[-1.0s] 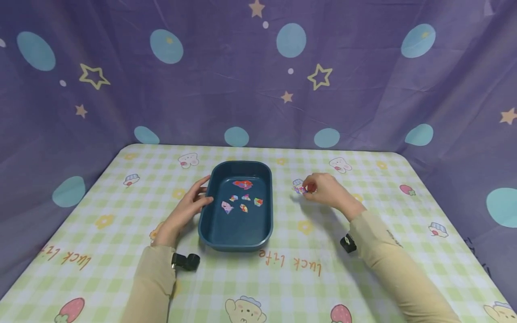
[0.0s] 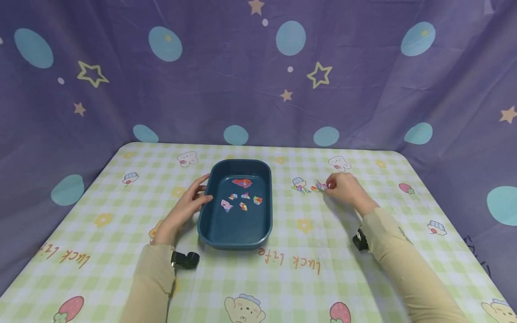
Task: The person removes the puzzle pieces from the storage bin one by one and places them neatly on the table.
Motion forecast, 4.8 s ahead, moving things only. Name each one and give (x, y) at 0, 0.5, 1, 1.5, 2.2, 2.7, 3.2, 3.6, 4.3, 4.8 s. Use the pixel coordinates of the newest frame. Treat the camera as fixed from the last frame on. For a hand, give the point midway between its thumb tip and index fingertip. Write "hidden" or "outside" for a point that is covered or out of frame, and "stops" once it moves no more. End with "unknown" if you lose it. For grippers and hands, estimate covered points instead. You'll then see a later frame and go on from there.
right hand: (321, 187) (321, 189) (320, 186) (302, 182) (263, 183) (243, 191) (233, 199) (234, 205) stops

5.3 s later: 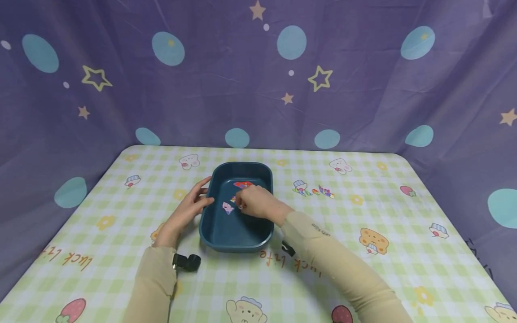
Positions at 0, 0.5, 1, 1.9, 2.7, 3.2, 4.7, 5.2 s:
orange and white puzzle piece: (241, 205) (246, 198) (264, 191) (311, 186) (332, 187) (337, 190) hidden (338, 193)
right hand: (234, 207) (239, 200) (257, 191) (303, 185) (324, 187) (329, 189) (293, 181) (265, 182)

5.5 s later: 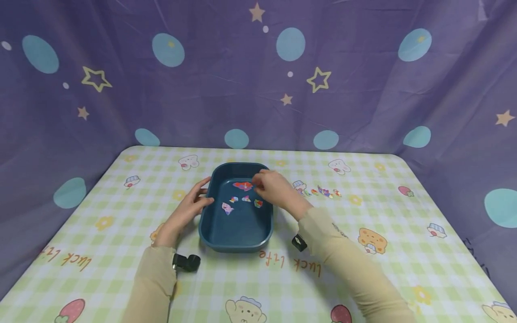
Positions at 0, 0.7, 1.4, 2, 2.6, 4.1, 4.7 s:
pink puzzle piece: (227, 208) (227, 208) (227, 207) (226, 210) (227, 210) (256, 185) (285, 186)
right hand: (247, 187) (226, 205) (220, 212) (222, 212) (224, 210) (254, 186) (282, 187)

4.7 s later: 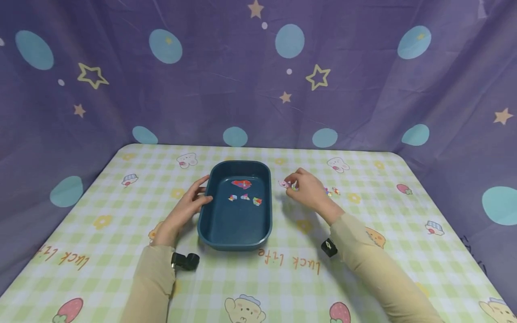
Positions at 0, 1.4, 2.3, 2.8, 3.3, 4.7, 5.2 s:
pink puzzle piece: (284, 184) (297, 199) hidden hidden hidden hidden hidden
green and red puzzle piece: (257, 201) (257, 201) (257, 201) (257, 201) (255, 202) (251, 198) (253, 191)
right hand: (281, 186) (293, 200) (275, 186) (249, 184) (244, 196) (245, 201) (244, 192)

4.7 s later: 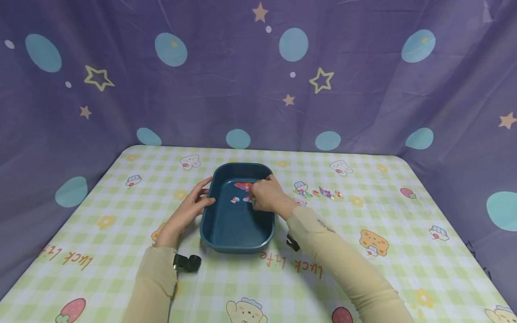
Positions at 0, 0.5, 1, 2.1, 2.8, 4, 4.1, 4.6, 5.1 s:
green and red puzzle piece: (254, 200) (255, 193) (268, 184) (302, 191) (313, 200) (313, 202) stops
right hand: (248, 203) (247, 194) (259, 186) (292, 192) (303, 202) (305, 202) (304, 200) (286, 187) (262, 187)

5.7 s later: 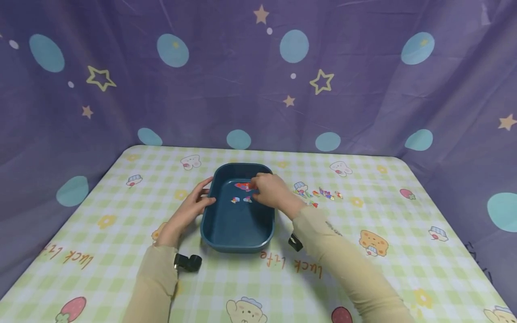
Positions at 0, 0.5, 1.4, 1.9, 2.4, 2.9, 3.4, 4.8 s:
small pink and blue puzzle piece: (247, 199) (246, 200) (246, 200) (247, 202) (246, 200) (251, 194) (269, 189) (320, 199)
right hand: (246, 192) (240, 197) (242, 202) (243, 204) (241, 201) (246, 195) (262, 189) (315, 201)

